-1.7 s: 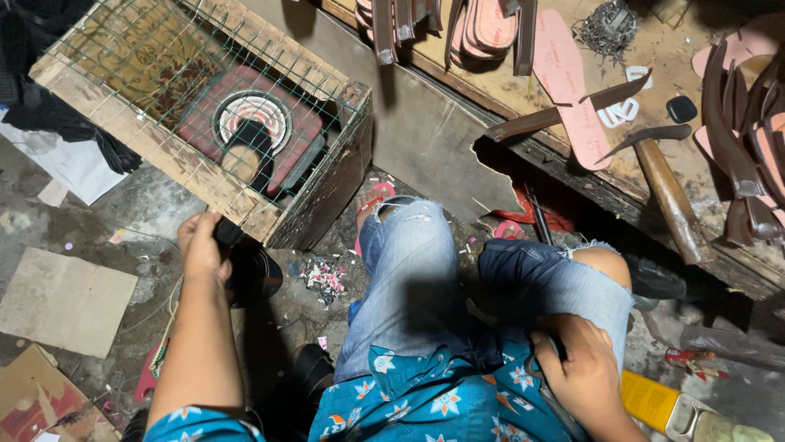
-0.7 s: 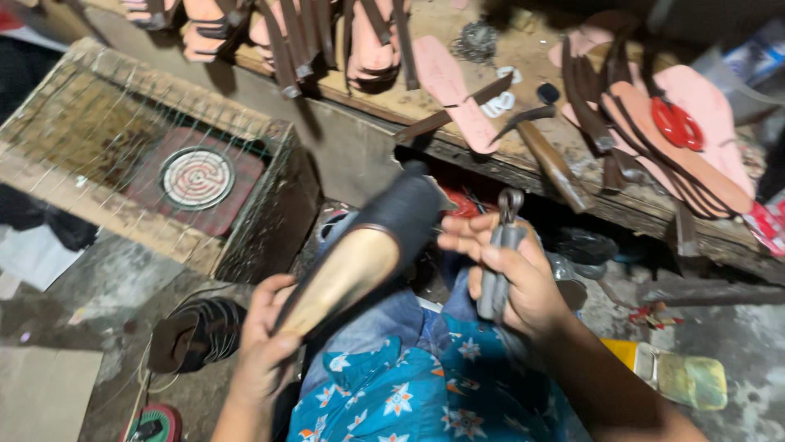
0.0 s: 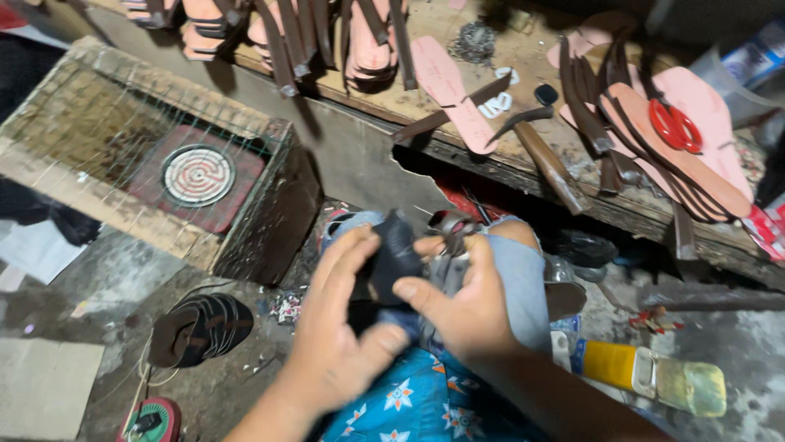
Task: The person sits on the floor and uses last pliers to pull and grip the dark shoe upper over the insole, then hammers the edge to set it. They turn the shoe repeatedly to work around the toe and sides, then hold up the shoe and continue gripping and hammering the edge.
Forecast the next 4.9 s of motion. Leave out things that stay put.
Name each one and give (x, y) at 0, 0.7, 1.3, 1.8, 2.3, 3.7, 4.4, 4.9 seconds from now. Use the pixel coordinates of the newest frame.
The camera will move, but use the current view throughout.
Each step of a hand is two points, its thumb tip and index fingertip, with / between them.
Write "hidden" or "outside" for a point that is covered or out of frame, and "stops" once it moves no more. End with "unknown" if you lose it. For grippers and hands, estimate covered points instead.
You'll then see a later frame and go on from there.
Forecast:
black shoe on a wooden last: (392, 268) (327, 266) (354, 294) (364, 256) (387, 261) (406, 266) (432, 249) (450, 249)
metal lasting pliers with grey handles: (446, 260) (421, 294) (409, 336) (406, 293) (431, 294) (451, 290) (478, 266) (489, 261)
left hand: (395, 332)/(362, 257) (334, 257)/(321, 228) (364, 308)/(369, 278) (380, 253)/(370, 228) (407, 275)/(406, 239) (412, 273)/(419, 235) (434, 262)/(431, 221) (449, 266)/(455, 217)
right hand: (406, 283)/(432, 244) (407, 334)/(389, 290) (434, 357)/(393, 357) (385, 305)/(388, 290) (441, 336)/(404, 317) (448, 310)/(421, 299) (482, 295)/(465, 240) (489, 278)/(497, 253)

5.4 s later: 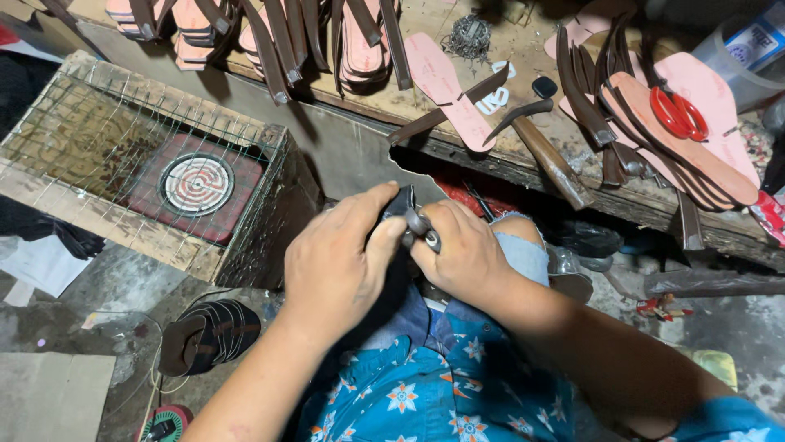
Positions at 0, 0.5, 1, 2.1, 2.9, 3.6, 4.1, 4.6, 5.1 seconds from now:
black shoe on a wooden last: (397, 209) (414, 230) (416, 216) (426, 222) (434, 236) (427, 229) (433, 245) (431, 239) (448, 247)
metal lasting pliers with grey handles: (424, 232) (441, 266) (447, 255) (448, 243) (461, 263) (456, 251) (456, 286) (457, 268) (471, 265)
left hand: (397, 225)/(391, 191) (410, 240)/(411, 210) (415, 226)/(418, 191) (422, 248)/(419, 193) (434, 255)/(423, 219) (426, 248)/(420, 215) (428, 260)/(431, 219) (429, 254)/(416, 223) (447, 270)/(436, 231)
right hand: (415, 240)/(423, 213) (463, 318)/(467, 277) (442, 277)/(444, 251) (449, 256)/(456, 223) (485, 277)/(478, 250) (449, 256)/(461, 239) (462, 329)/(450, 303) (475, 289)/(462, 256) (481, 287)/(493, 269)

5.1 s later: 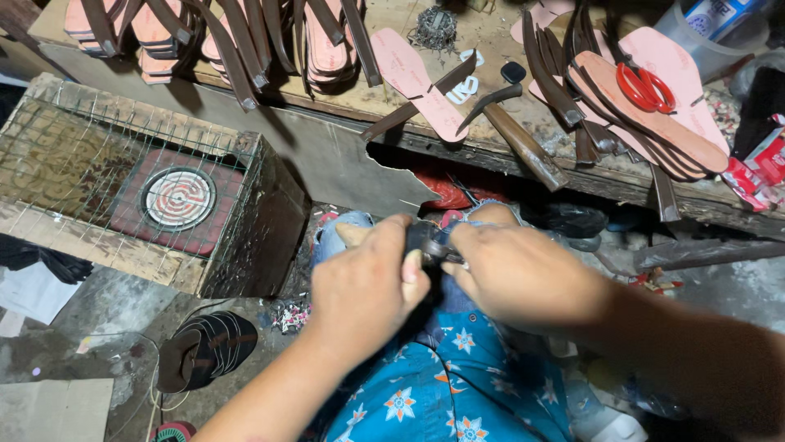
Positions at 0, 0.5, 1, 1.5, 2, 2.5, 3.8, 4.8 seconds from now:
black shoe on a wooden last: (417, 237) (383, 225) (393, 240) (390, 241) (389, 242) (399, 257) (426, 273) (417, 262)
metal lasting pliers with grey handles: (444, 253) (405, 253) (425, 270) (420, 260) (419, 254) (409, 291) (427, 304) (428, 289)
left hand: (417, 259)/(404, 222) (377, 243)/(369, 212) (396, 250)/(384, 226) (392, 257)/(384, 231) (379, 238)/(373, 217) (387, 269)/(392, 250) (413, 283)/(419, 251) (410, 279)/(406, 248)
right hand: (455, 274)/(467, 255) (416, 286)/(422, 256) (429, 297)/(423, 272) (413, 275)/(421, 253) (422, 272)/(428, 244) (416, 325)/(413, 302) (438, 347)/(449, 330) (417, 298)/(432, 284)

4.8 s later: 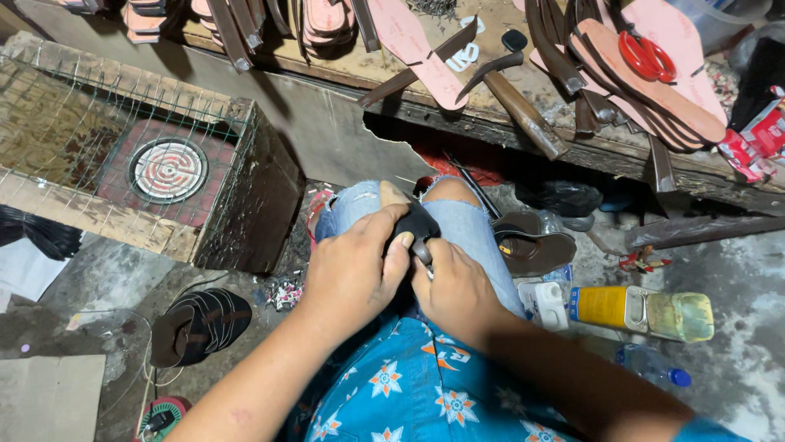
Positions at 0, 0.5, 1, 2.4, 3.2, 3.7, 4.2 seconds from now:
black shoe on a wooden last: (413, 223) (401, 221) (410, 223) (404, 220) (387, 219) (383, 217) (367, 209)
metal lasting pliers with grey handles: (423, 255) (401, 274) (427, 271) (417, 273) (377, 263) (392, 275) (423, 328)
left hand: (406, 239)/(402, 210) (380, 227)/(372, 213) (402, 246)/(386, 223) (390, 253)/(379, 224) (357, 229)/(355, 212) (360, 231)/(355, 212) (329, 218)/(323, 205)
right hand: (412, 264)/(427, 250) (390, 298)/(377, 277) (420, 289)/(402, 286) (412, 296)/(393, 285) (378, 287)/(375, 263) (390, 278)/(362, 270) (426, 334)/(379, 312)

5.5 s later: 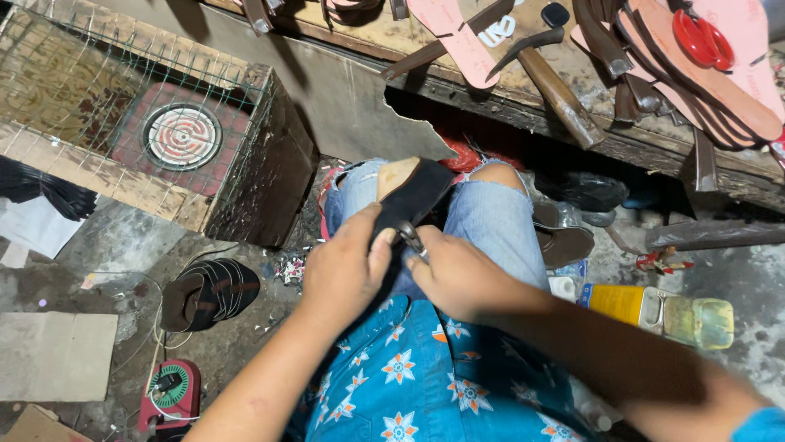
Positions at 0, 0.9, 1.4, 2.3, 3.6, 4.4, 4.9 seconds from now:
black shoe on a wooden last: (408, 199) (408, 194) (404, 195) (397, 193) (389, 186) (398, 198) (404, 228)
metal lasting pliers with grey handles: (416, 246) (391, 237) (391, 251) (402, 262) (384, 256) (610, 56) (695, 29)
left hand: (389, 237)/(375, 207) (374, 230)/(371, 210) (375, 244)/(364, 223) (383, 254)/(358, 225) (370, 253)/(344, 220) (368, 251)/(358, 222) (366, 180)/(365, 178)
right hand: (413, 263)/(426, 253) (412, 262)/(401, 231) (413, 267)/(414, 259) (410, 277)/(399, 259) (402, 265)/(405, 257) (594, 83)/(614, 40) (601, 56)/(622, 43)

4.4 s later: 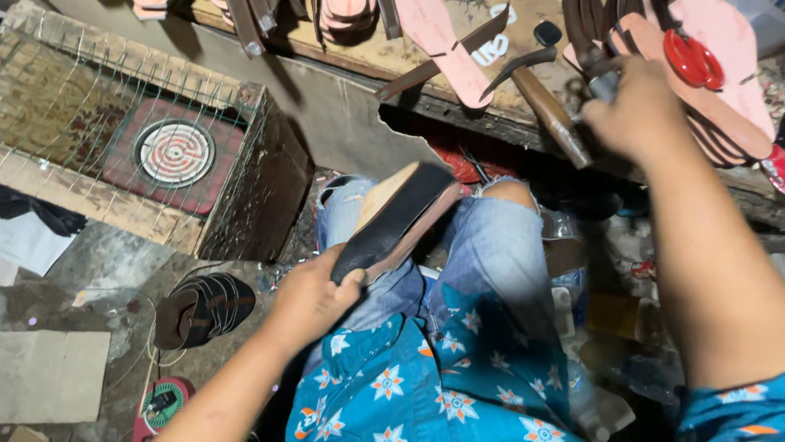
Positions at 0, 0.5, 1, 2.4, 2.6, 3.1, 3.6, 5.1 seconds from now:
black shoe on a wooden last: (392, 223) (398, 257) (404, 238) (447, 258) (450, 258) (448, 260) (407, 194) (309, 206)
metal lasting pliers with grey handles: (602, 82) (682, 59) stops
hammer with a wooden handle: (545, 107) (545, 107) (582, 153) (551, 237) (563, 232) (552, 228) (579, 194) (535, 105)
left hand: (362, 278)/(353, 247) (359, 210)/(359, 207) (405, 142)/(426, 164) (487, 168)/(505, 198) (484, 161)/(493, 206) (477, 164)/(501, 190) (425, 220)/(431, 182) (274, 187)/(266, 153)
right hand: (586, 106)/(606, 64) (593, 80)/(614, 66) (562, 193)/(556, 176) (547, 258)/(551, 258) (556, 240)/(554, 253) (541, 252)/(551, 261) (566, 220)/(572, 171) (535, 129)/(544, 87)

